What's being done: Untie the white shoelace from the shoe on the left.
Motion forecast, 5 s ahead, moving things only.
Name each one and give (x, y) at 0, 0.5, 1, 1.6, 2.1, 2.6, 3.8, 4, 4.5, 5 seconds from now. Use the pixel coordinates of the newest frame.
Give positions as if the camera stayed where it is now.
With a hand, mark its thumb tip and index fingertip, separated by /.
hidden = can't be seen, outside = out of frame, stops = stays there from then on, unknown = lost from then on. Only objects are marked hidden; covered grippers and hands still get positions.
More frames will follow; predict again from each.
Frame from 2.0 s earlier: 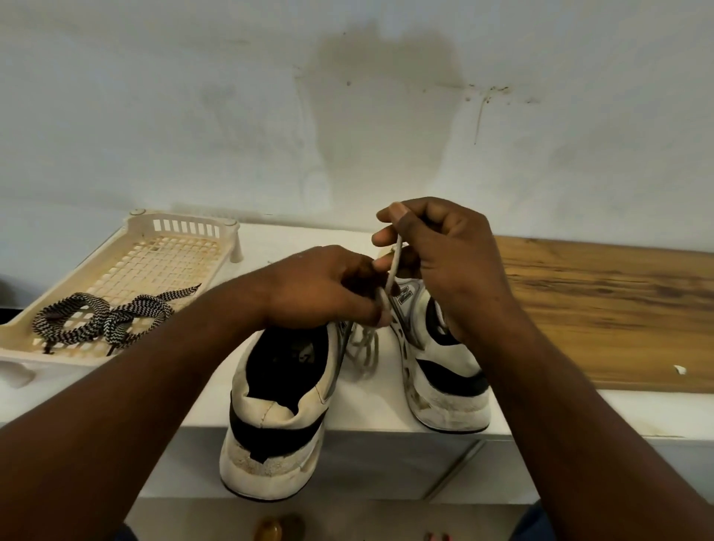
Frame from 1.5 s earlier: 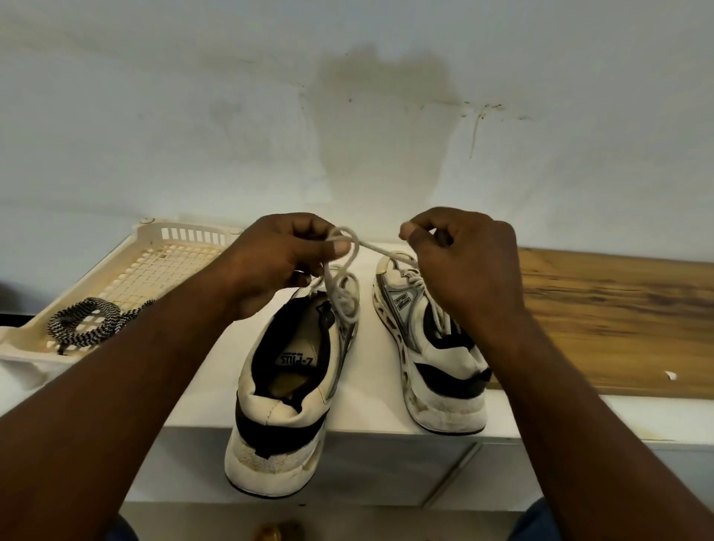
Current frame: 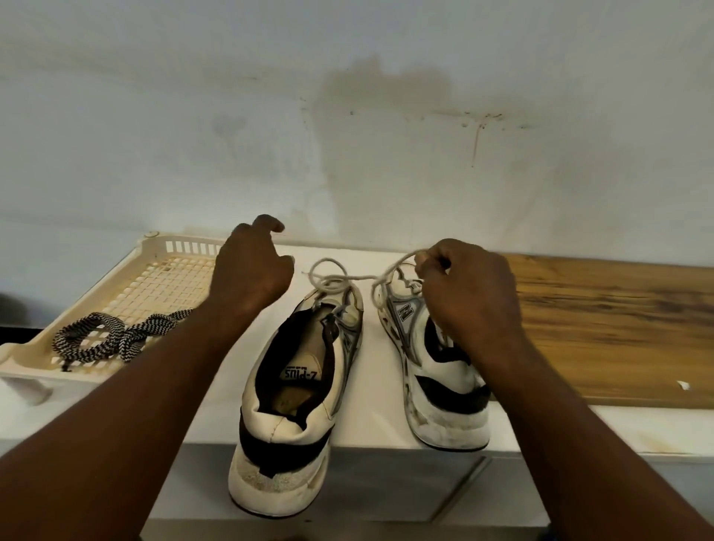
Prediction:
white and black sneaker: (297, 388) (290, 396) (255, 439) (252, 450) (255, 446) (246, 449) (251, 450) stops
white shoelace: (340, 279) (341, 298) (329, 335) stops
left hand: (289, 262)/(288, 235) (325, 321)/(335, 309) (305, 363)/(327, 330) (313, 349)/(322, 336) (322, 344)/(329, 334) (322, 342)/(329, 333) (317, 344)/(331, 339) (318, 348)/(331, 342) (315, 349)/(333, 342) (317, 349)/(332, 335)
right hand: (425, 251)/(419, 270) (356, 306)/(350, 303) (344, 336)/(333, 328) (347, 348)/(333, 347) (342, 339)/(338, 336) (340, 338)/(334, 346) (345, 336)/(340, 345) (344, 336)/(340, 345) stops

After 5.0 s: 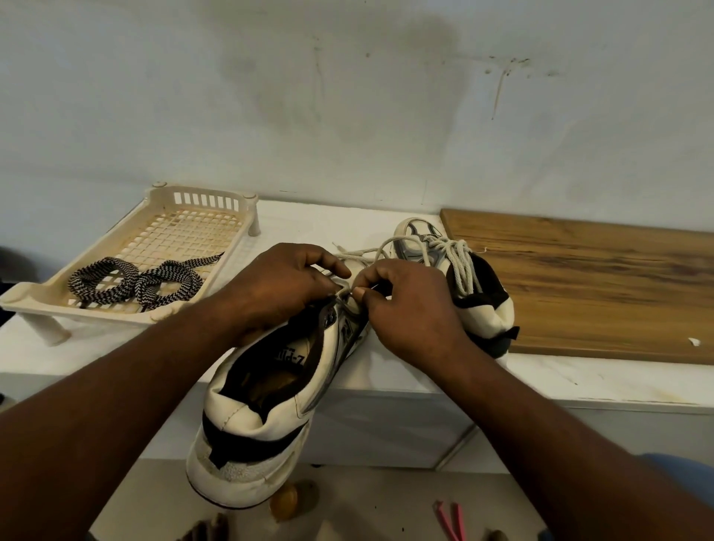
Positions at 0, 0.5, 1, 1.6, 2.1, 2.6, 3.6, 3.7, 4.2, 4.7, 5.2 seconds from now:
white and black sneaker: (277, 377) (276, 377) (279, 377) (280, 379) (286, 380) (283, 378) (282, 382) (283, 381) (302, 368) (316, 359) (319, 355)
white shoelace: (347, 286) (345, 287) (346, 288) (348, 288) (346, 285) (341, 292) (341, 278) (343, 271) (347, 268) (346, 266) (346, 272)
left hand: (333, 295)/(349, 281) (323, 297)/(358, 280) (338, 284)/(347, 280) (338, 306)/(345, 266) (344, 303)/(354, 247) (333, 287)/(353, 263) (323, 305)/(346, 284) (333, 303)/(343, 282) (329, 290)/(337, 264) (327, 257)/(335, 259) (348, 232)/(351, 252)
right hand: (359, 289)/(353, 294) (358, 298)/(349, 287) (358, 295)/(354, 292) (359, 296)/(351, 294) (353, 296)/(350, 290) (349, 297)/(346, 290) (339, 288)/(344, 293) (320, 295)/(340, 301) (335, 305)/(358, 277) (357, 300)/(369, 283) (362, 297)/(372, 287)

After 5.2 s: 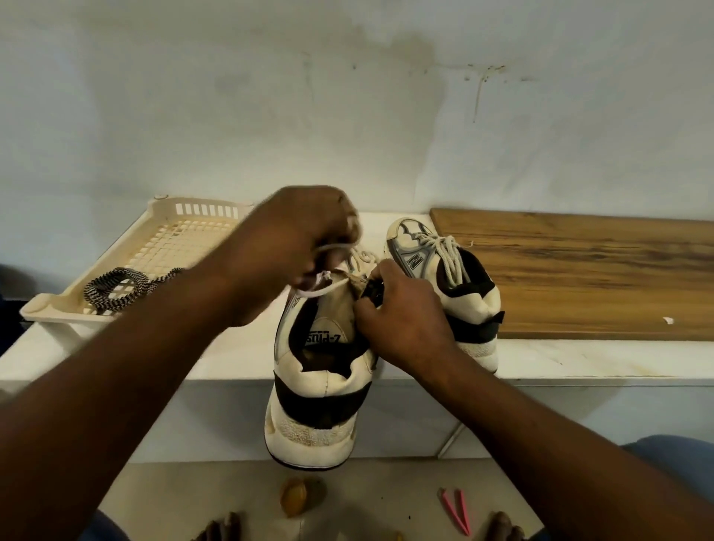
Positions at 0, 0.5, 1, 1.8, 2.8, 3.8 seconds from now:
left hand: (346, 232)/(350, 250) (358, 259)/(353, 270) (353, 275)/(335, 256) (342, 279)/(336, 278) (334, 246)/(326, 245) (335, 270)/(325, 285)
right hand: (361, 292)/(370, 283) (357, 290)/(363, 282) (355, 291)/(364, 283) (357, 290)/(364, 284) (373, 273)/(374, 253) (385, 238)/(373, 225)

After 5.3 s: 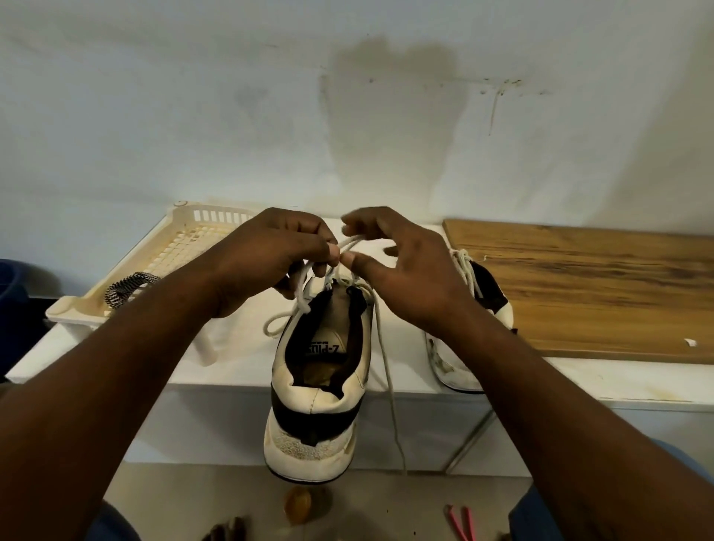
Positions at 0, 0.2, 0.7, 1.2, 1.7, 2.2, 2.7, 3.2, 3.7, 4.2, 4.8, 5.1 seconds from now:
white shoelace: (338, 268) (338, 264) (346, 265) (349, 268) (350, 269) (352, 272) (370, 281) (363, 302) (348, 316) (337, 304) (329, 300) (322, 300)
left hand: (330, 249)/(335, 264) (322, 243)/(334, 256) (337, 241)/(334, 258) (336, 244)/(329, 259) (335, 247)/(329, 262) (328, 239)/(321, 259) (341, 266)/(355, 260) (306, 286)/(330, 303) (343, 292)/(334, 290) (308, 285)/(321, 282) stops
right hand: (346, 254)/(346, 227) (369, 236)/(367, 240) (378, 237)/(374, 238) (397, 253)/(394, 248) (379, 255)/(375, 245) (380, 248)/(366, 246) (406, 236)/(385, 226) (378, 242)/(372, 245) (343, 268)/(343, 269) (340, 274)/(340, 282) (328, 284)/(333, 289) (325, 280)/(332, 290)

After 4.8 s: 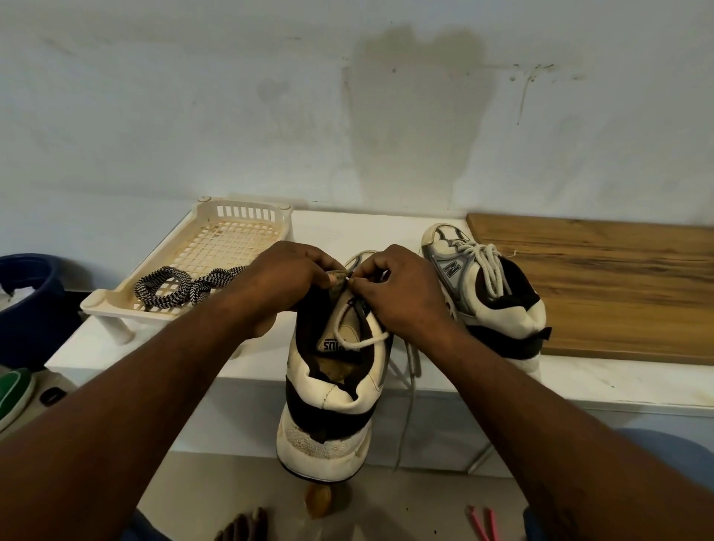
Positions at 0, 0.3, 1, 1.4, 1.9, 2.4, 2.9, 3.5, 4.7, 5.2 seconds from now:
white and black sneaker: (335, 361) (334, 361) (339, 364) (338, 359) (341, 362) (342, 358) (343, 357) (346, 353) (364, 324) (376, 413)
white shoelace: (351, 296) (345, 296) (345, 280) (337, 275) (314, 281) (314, 273) (322, 288) (361, 279) (366, 257) (357, 252)
left hand: (329, 284)/(345, 278) (333, 281)/(347, 277) (326, 243)/(336, 253) (323, 250)/(327, 259) (322, 237)/(310, 253) (325, 204)/(324, 226) (346, 270)/(347, 278) (346, 267)/(332, 289) (357, 250)/(346, 259) (329, 163)/(360, 170)
right hand: (350, 279)/(356, 285) (347, 276)/(355, 285) (349, 282)/(352, 266) (347, 279)/(351, 272) (356, 268)/(349, 273) (367, 275)/(352, 264) (361, 280)/(347, 267) (388, 283)/(391, 278) (367, 270)/(385, 264) (434, 153)/(404, 165)

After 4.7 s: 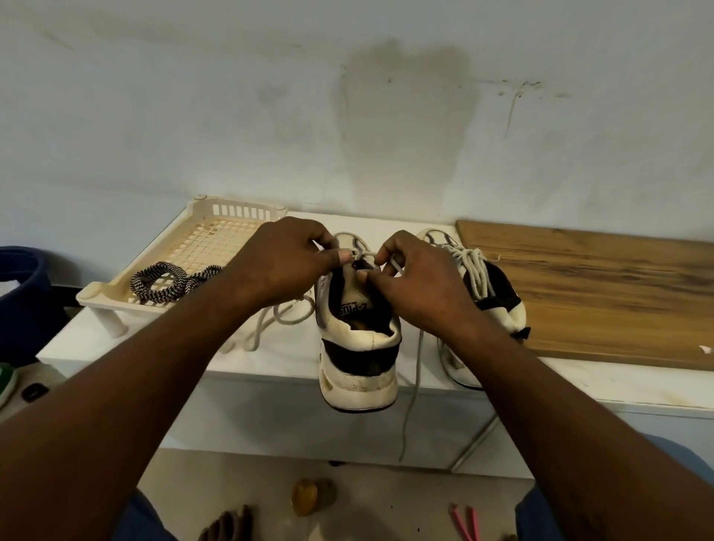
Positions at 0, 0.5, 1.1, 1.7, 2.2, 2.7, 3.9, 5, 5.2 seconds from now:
white and black sneaker: (357, 318) (373, 372) (373, 372) (373, 372) (360, 315) (356, 315) hidden hidden hidden
white shoelace: (359, 257) (353, 250) outside (393, 218) (365, 253) (353, 256) outside outside outside
left hand: (351, 250)/(339, 258) (329, 165)/(357, 174) unknown
right hand: (360, 270)/(377, 264) (426, 161)/(399, 171) unknown

